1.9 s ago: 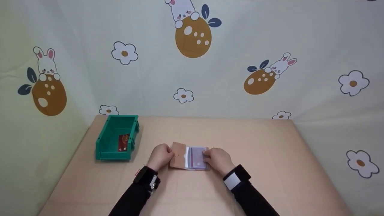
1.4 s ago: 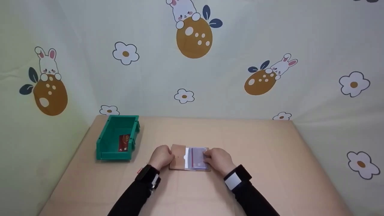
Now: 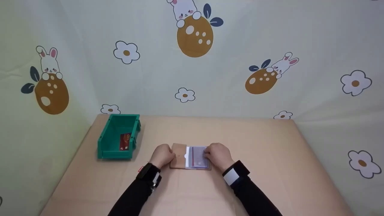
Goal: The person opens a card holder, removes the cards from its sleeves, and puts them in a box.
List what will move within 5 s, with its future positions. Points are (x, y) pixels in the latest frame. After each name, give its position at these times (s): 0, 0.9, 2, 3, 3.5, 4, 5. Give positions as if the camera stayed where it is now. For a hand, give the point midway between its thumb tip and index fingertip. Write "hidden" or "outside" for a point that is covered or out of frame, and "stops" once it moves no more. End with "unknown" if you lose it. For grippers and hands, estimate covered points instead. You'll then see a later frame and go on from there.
right hand: (202, 156) (199, 158) (198, 152) (187, 155) stops

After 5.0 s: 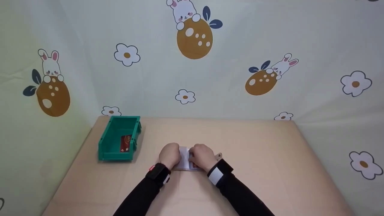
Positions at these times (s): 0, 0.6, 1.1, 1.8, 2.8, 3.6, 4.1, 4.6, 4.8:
red VIP card: (195, 164) (195, 164) (195, 164) (195, 164) (195, 164) (201, 158) stops
left hand: (174, 156) (174, 156) (174, 156) (174, 156) (181, 157) (187, 161) stops
right hand: (188, 158) (195, 153) (205, 151) (203, 153) stops

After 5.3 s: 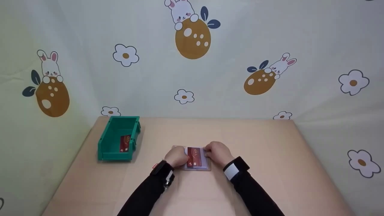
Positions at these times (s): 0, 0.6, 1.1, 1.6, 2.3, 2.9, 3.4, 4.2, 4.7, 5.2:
red VIP card: (194, 157) (191, 157) (191, 157) (189, 156) (186, 154) (186, 143) (178, 136) (134, 126) (121, 132) (123, 144)
left hand: (183, 160) (179, 160) (179, 159) (178, 159) (175, 156) (175, 147) (166, 140) (122, 129) (109, 139) (110, 139)

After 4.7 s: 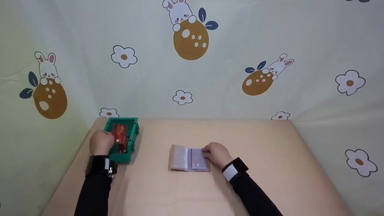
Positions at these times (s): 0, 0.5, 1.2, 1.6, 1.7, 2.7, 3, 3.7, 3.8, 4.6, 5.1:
red VIP card: (119, 134) (121, 146) stops
left hand: (107, 141) (109, 141) (127, 138) (153, 147) (158, 149) (169, 160) stops

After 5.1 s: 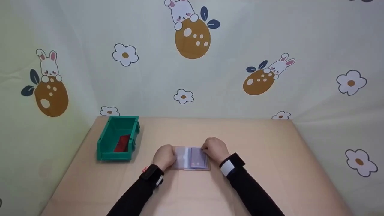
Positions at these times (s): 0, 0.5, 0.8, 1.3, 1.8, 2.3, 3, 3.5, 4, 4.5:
left hand: (169, 159) (169, 159) (169, 158) (169, 159) (169, 159) (168, 159) (173, 149) (172, 157) stops
right hand: (200, 151) (196, 153) (193, 155) (188, 154) stops

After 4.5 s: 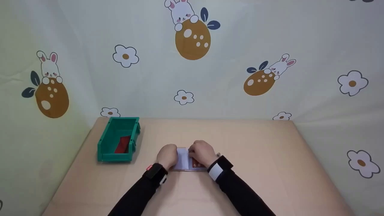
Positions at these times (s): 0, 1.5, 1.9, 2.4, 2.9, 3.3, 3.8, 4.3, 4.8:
left hand: (172, 156) (172, 157) (172, 158) (176, 158) (187, 161) (189, 160) (188, 160) (185, 160) (180, 159)
right hand: (187, 155) (202, 151) stops

